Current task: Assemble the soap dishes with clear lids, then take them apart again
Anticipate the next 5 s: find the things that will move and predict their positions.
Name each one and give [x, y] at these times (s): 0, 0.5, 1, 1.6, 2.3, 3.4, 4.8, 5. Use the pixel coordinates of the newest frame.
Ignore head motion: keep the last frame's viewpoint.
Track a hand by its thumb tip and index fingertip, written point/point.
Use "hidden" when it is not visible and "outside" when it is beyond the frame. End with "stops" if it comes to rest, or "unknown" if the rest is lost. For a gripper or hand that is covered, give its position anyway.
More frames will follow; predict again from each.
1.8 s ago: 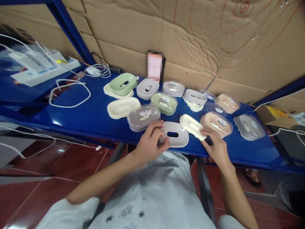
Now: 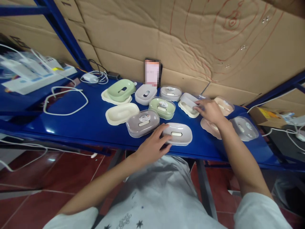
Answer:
lavender slotted soap tray: [177, 134] [175, 137] [176, 138] [176, 138] [173, 138] [177, 138] [191, 103] [191, 103]
cream soap dish base: [177, 143] [176, 148] [177, 150] hidden hidden [178, 148] hidden hidden
clear lid with sticker: [205, 100] [205, 100] [196, 99] [174, 135] [171, 136] [177, 135] [191, 101] [191, 101]
lavender slotted soap tray: [191, 102] [187, 116] [187, 116] [187, 116] [187, 116] [193, 100] [177, 135] [178, 133]
cream soap dish base: [189, 111] [189, 111] [189, 111] [189, 111] [189, 111] [189, 111] [175, 145] [175, 144]
left hand: [170, 144]/[172, 139] [172, 148]/[168, 144] [171, 150]/[169, 143] [172, 150]/[170, 123] [172, 149]/[174, 128] [171, 149]/[174, 130] [173, 148]/[177, 127] [171, 147]/[176, 128]
right hand: [194, 108]/[193, 105] [201, 106]/[197, 101] [194, 106]/[195, 96] [177, 145]/[178, 123] [171, 150]/[173, 127] [191, 106]/[193, 102] [180, 149]/[175, 140] [182, 145]/[176, 137]

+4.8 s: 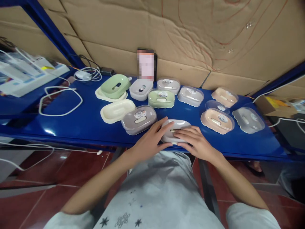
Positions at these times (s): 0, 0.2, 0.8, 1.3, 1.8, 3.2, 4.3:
lavender slotted soap tray: [175, 130] [176, 128] [173, 131] [175, 132] [174, 133] [173, 133] [203, 117]
clear lid with sticker: [217, 107] [217, 107] [217, 107] [217, 105] [220, 97] [174, 130] [205, 115]
left hand: [172, 144]/[175, 122] [169, 143]/[173, 123] [169, 144]/[171, 137] [168, 143]/[171, 138] [167, 143]/[171, 130] [167, 141]/[170, 130] [114, 125]/[114, 122]
right hand: [179, 144]/[173, 136] [181, 141]/[174, 132] [179, 145]/[171, 137] [221, 113]/[216, 103] [220, 105]/[219, 98] [201, 138]/[198, 128] [148, 141]/[138, 127]

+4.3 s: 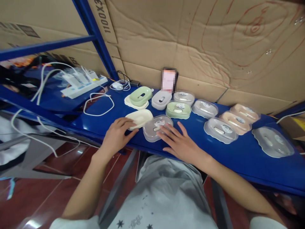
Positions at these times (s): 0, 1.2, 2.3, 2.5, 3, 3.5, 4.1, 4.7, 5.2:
mauve slotted soap tray: [157, 129] [195, 126] stops
clear lid with sticker: [158, 126] [196, 123] stops
green slotted soap tray: [141, 96] [159, 137] [171, 133] [165, 135] [164, 133] [168, 135] [171, 138] [171, 137] [155, 134]
cream soap dish base: [139, 119] [161, 149] [163, 146] [163, 146] [165, 145] [167, 145] hidden hidden hidden
cream soap dish base: [134, 104] [134, 104] [146, 136] [144, 138] [145, 137] [128, 109] stops
clear lid with sticker: [151, 91] [151, 91] [151, 91] [151, 91] [151, 91] [149, 93] [157, 122] [171, 134] [156, 130]
left hand: [137, 129]/[136, 126] [154, 149]/[157, 143] [145, 145]/[151, 141] [154, 147]/[152, 130] [151, 144]/[144, 124] [150, 103]/[152, 93] [150, 131]/[150, 124] [167, 148]/[175, 132] [154, 143]/[156, 129]
right hand: [165, 147]/[158, 133] [168, 153]/[165, 141] [174, 147]/[170, 140] [170, 149]/[166, 143] [171, 146]/[166, 140] [174, 150]/[170, 142] [177, 150]/[182, 132] [179, 147]/[175, 132] [168, 137]/[164, 120]

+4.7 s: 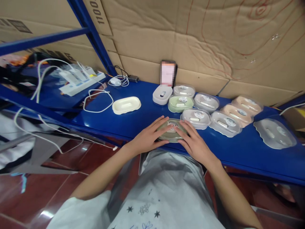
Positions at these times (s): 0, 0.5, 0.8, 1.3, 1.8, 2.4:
green slotted soap tray: [170, 131] [155, 127] [130, 96] [138, 89] [136, 90] [136, 90]
cream soap dish base: [127, 105] [127, 105] [127, 105] [127, 105] [148, 127] [162, 139]
clear lid with sticker: [170, 128] [155, 124] [129, 92] [137, 87] stops
lavender slotted soap tray: [163, 94] [163, 94] [162, 93] [161, 126] [173, 124] [162, 129]
left hand: [167, 142]/[174, 126] [154, 138]/[156, 123] [134, 102]/[126, 91] [141, 98]/[137, 87] [144, 136]/[146, 132] [156, 144]/[156, 137]
right hand: [179, 141]/[174, 126] [167, 131]/[163, 114] [158, 107]/[157, 95] [174, 138]/[163, 136] [179, 140]/[176, 132] [174, 141]/[168, 135]

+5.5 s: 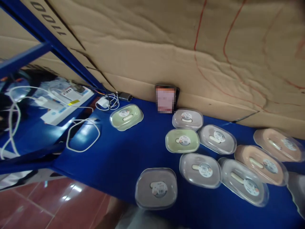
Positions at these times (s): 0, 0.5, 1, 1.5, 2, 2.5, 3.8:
mauve slotted soap tray: [200, 170] [200, 170] [200, 170] [200, 177] [198, 179] [196, 180] outside
clear lid with sticker: [202, 169] [202, 169] [202, 169] [200, 174] [198, 174] [202, 160] [202, 160]
lavender slotted soap tray: [156, 189] [156, 189] [156, 189] [151, 167] [153, 164] [152, 163] [147, 154]
clear lid with sticker: [157, 188] [157, 188] [157, 188] [157, 177] [153, 167] [150, 155] [147, 134]

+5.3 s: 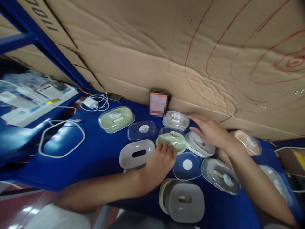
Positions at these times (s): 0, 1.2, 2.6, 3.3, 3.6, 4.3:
lavender slotted soap tray: [200, 143] [194, 130] stops
lavender slotted soap tray: [221, 176] [221, 176] [221, 176] [220, 173] [220, 179] [214, 168]
cream soap dish base: hidden hidden hidden hidden [212, 180] [216, 198]
clear lid with sticker: [223, 176] [223, 176] [222, 174] [213, 154] [213, 154] hidden
mauve slotted soap tray: [186, 201] [186, 201] [186, 201] [193, 207] [192, 207] [199, 207]
green slotted soap tray: [117, 120] [127, 123] [136, 123] stops
clear lid with sticker: [116, 117] [126, 114] [125, 111] stops
lavender slotted soap tray: [176, 121] [177, 122] [168, 123] stops
left hand: [168, 155]/[173, 147] [127, 122]/[126, 114] [157, 181]/[166, 176] outside/[192, 203] outside/[191, 197] [184, 214]/[187, 204]
right hand: [192, 127]/[188, 118] [188, 127]/[178, 122] [223, 188]/[223, 164] [214, 191]/[211, 174] [225, 195]/[220, 178] [218, 189]/[212, 178]

